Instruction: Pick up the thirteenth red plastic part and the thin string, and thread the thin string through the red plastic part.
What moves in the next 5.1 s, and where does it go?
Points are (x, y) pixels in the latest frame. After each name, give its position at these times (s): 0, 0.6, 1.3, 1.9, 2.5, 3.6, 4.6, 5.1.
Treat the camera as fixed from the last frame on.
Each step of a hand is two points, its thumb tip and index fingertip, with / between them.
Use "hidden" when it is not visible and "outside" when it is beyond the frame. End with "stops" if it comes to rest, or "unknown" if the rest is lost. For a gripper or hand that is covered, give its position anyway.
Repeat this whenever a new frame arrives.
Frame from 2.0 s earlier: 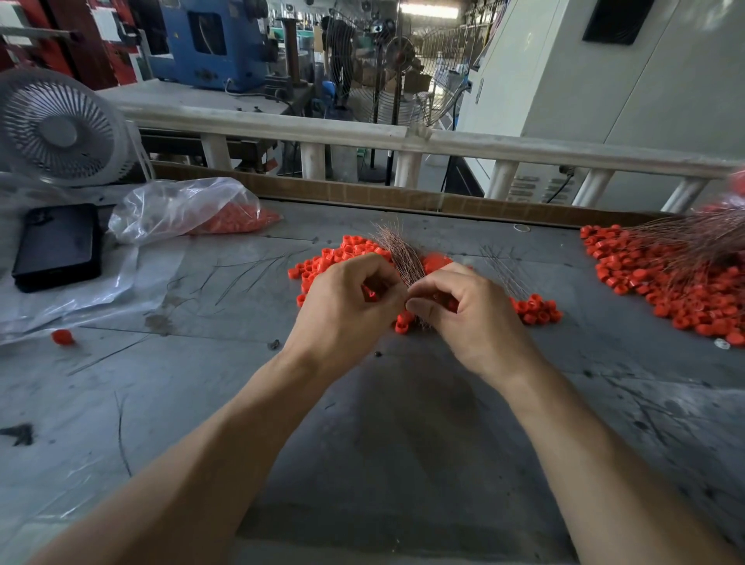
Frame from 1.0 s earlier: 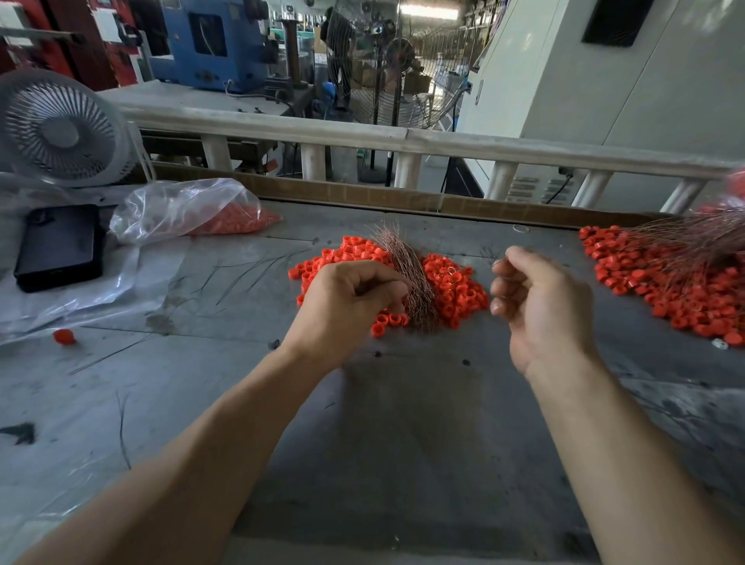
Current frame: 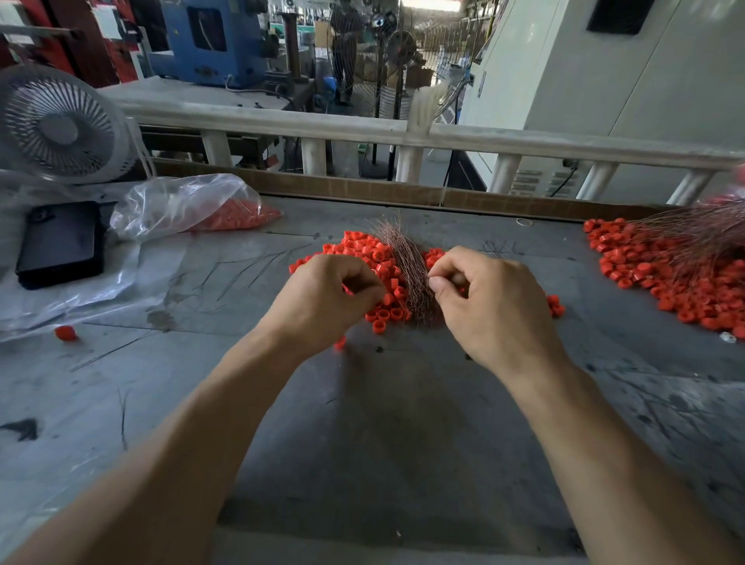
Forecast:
red plastic cap: (340, 345) (365, 311) (397, 267) (404, 270) (404, 267) (404, 267) (411, 270) (411, 272)
thin wire string: (426, 277) (421, 283) (411, 272) (413, 272) (412, 275) (411, 273) (417, 277) (416, 279)
left hand: (381, 292)/(380, 295) (344, 363)/(336, 348) (390, 281)/(396, 253) (395, 282)/(404, 263) (403, 285)/(397, 265) (403, 284)/(421, 255) (395, 276)/(409, 262) (393, 276)/(409, 262)
right hand: (437, 275)/(434, 281) (428, 284)/(425, 289) (419, 276)/(415, 278) (419, 275)/(414, 275) (417, 278)/(412, 281) (418, 274)/(412, 277) (420, 277)/(416, 286) (420, 278)/(418, 286)

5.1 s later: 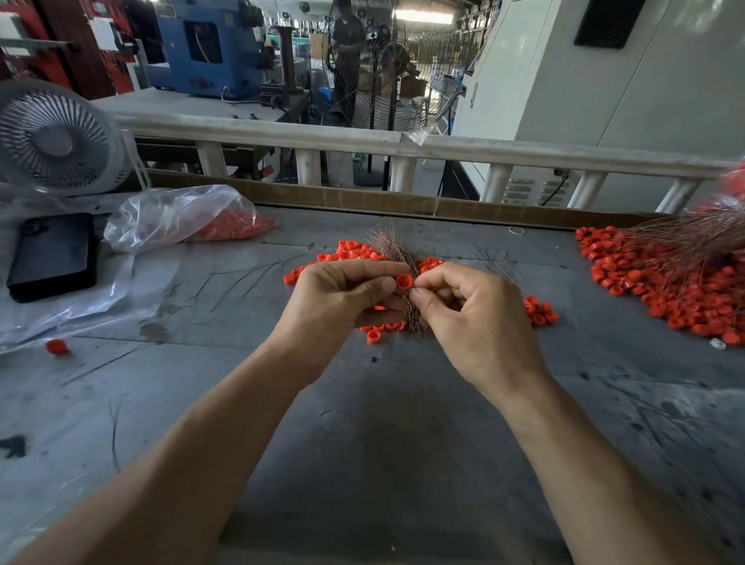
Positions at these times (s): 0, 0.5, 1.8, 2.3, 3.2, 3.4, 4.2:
right hand: (413, 288)/(411, 296) (420, 284)/(405, 284) (445, 307)/(454, 306) (463, 288)/(454, 289) (426, 277)/(418, 274) (422, 279)/(415, 277) (411, 284)/(409, 279)

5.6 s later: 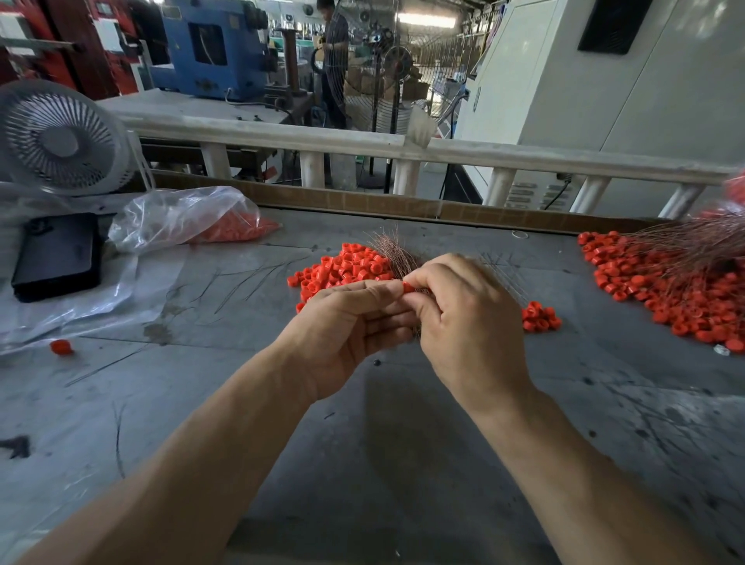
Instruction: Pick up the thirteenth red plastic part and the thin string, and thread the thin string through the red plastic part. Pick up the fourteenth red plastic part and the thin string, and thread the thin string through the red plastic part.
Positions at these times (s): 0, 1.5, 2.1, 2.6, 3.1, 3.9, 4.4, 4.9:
red plastic cap: (407, 288) (401, 294) (396, 306) hidden hidden hidden hidden hidden
left hand: (399, 288)/(412, 291) (389, 280)/(389, 286) (385, 282)/(386, 284) (370, 274)/(375, 279) (360, 293)/(359, 308) (409, 333)/(395, 327) (401, 295)/(392, 285) (409, 293)/(401, 280)
right hand: (412, 290)/(414, 289) (393, 304)/(391, 281) (403, 300)/(397, 287) (442, 283)/(439, 274) (543, 299)/(539, 303) (431, 304)/(426, 303) (428, 302)/(421, 298) (425, 301)/(418, 299)

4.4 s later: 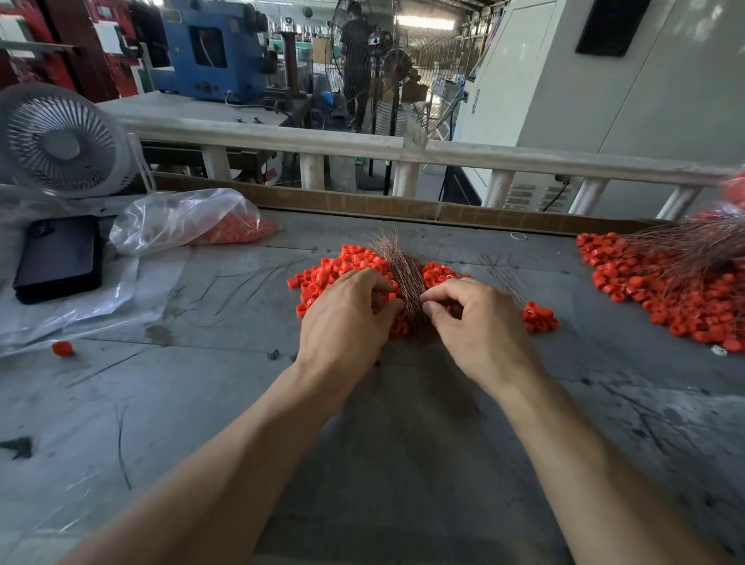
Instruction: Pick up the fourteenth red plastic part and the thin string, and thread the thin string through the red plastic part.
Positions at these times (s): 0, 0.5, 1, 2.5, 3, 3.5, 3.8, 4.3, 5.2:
thin wire string: hidden (415, 299) (421, 287) (456, 288) (445, 288) (429, 284) (417, 286) stops
left hand: (401, 296)/(392, 287) (408, 294)/(401, 281) (413, 284)/(413, 286) (361, 293)/(370, 289) (378, 301)/(386, 291) (381, 295)/(388, 290) (403, 300)/(404, 281) (403, 300)/(405, 281) (397, 296)/(409, 281)
right hand: (427, 303)/(421, 299) (424, 302)/(417, 301) (422, 297)/(416, 280) (471, 293)/(456, 284) (450, 288)/(442, 297) (438, 281)/(434, 289) (425, 284)/(421, 293) stops

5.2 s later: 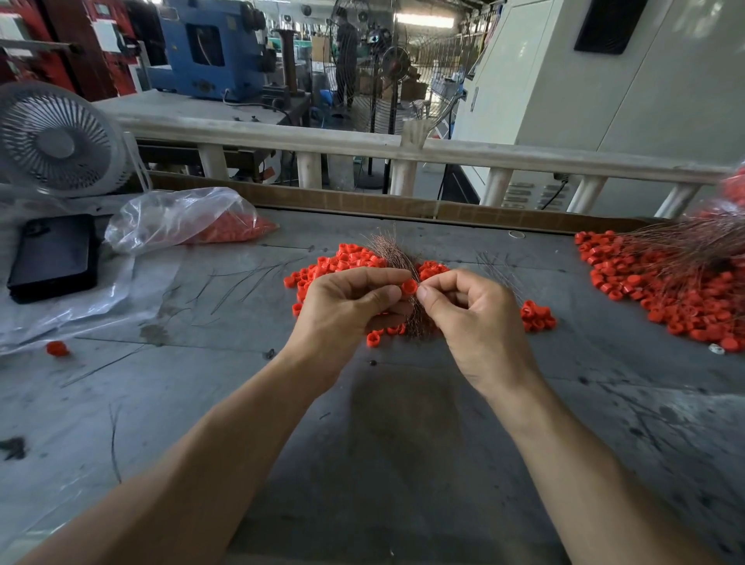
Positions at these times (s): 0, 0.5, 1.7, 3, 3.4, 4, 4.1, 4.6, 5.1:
red plastic cap: (409, 287) (410, 285) (391, 276) (393, 282) (397, 282) (406, 286) stops
left hand: (394, 295)/(405, 280) (396, 292)/(409, 278) (383, 275)/(390, 272) (387, 280)/(392, 280) (390, 280)/(396, 278) (399, 285)/(408, 281) stops
right hand: (419, 287)/(418, 297) (420, 285)/(419, 294) (484, 285)/(477, 281) (444, 296)/(446, 293) (420, 289)/(411, 274) (418, 285)/(415, 280) (420, 286)/(413, 279) (417, 289)/(412, 284) (418, 293)/(412, 287)

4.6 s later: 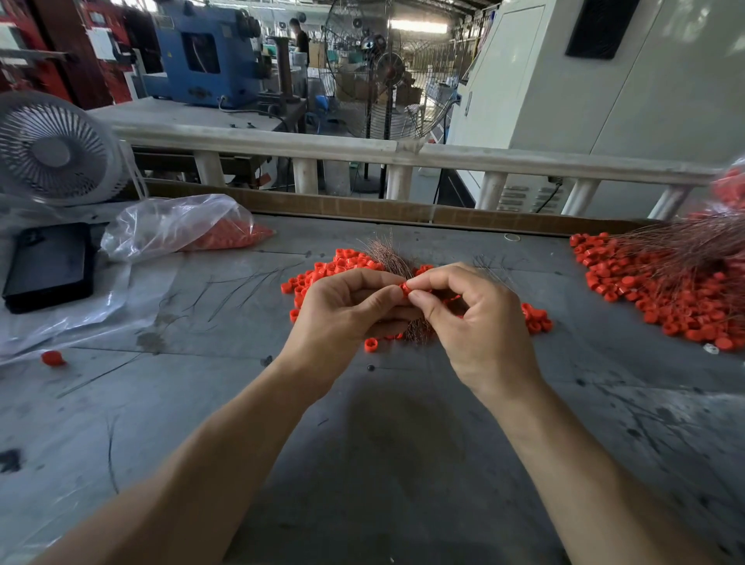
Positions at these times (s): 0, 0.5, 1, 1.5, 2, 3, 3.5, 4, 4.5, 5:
red plastic cap: (405, 289) (405, 291) (401, 290) (402, 296) (401, 293) (390, 287) (399, 295) (400, 301) (400, 305) hidden
thin wire string: hidden hidden hidden hidden hidden (383, 230) (389, 260) (390, 268) (390, 267) (490, 268)
left hand: (397, 293)/(403, 289) (398, 293)/(404, 289) (392, 291)/(405, 294) (394, 296)/(403, 300) (391, 288)/(403, 292) (387, 297)/(390, 283) (385, 289)/(391, 285) (389, 291)/(387, 289) (375, 280)/(376, 285) (351, 281)/(360, 285)
right hand: (413, 293)/(408, 288) (414, 297)/(408, 292) (401, 299)/(402, 290) (403, 301)/(407, 301) (401, 295)/(405, 296) (400, 295)/(392, 278) (403, 297)/(395, 289) (407, 301)/(397, 292) (405, 304)/(396, 297) (503, 287)/(502, 289)

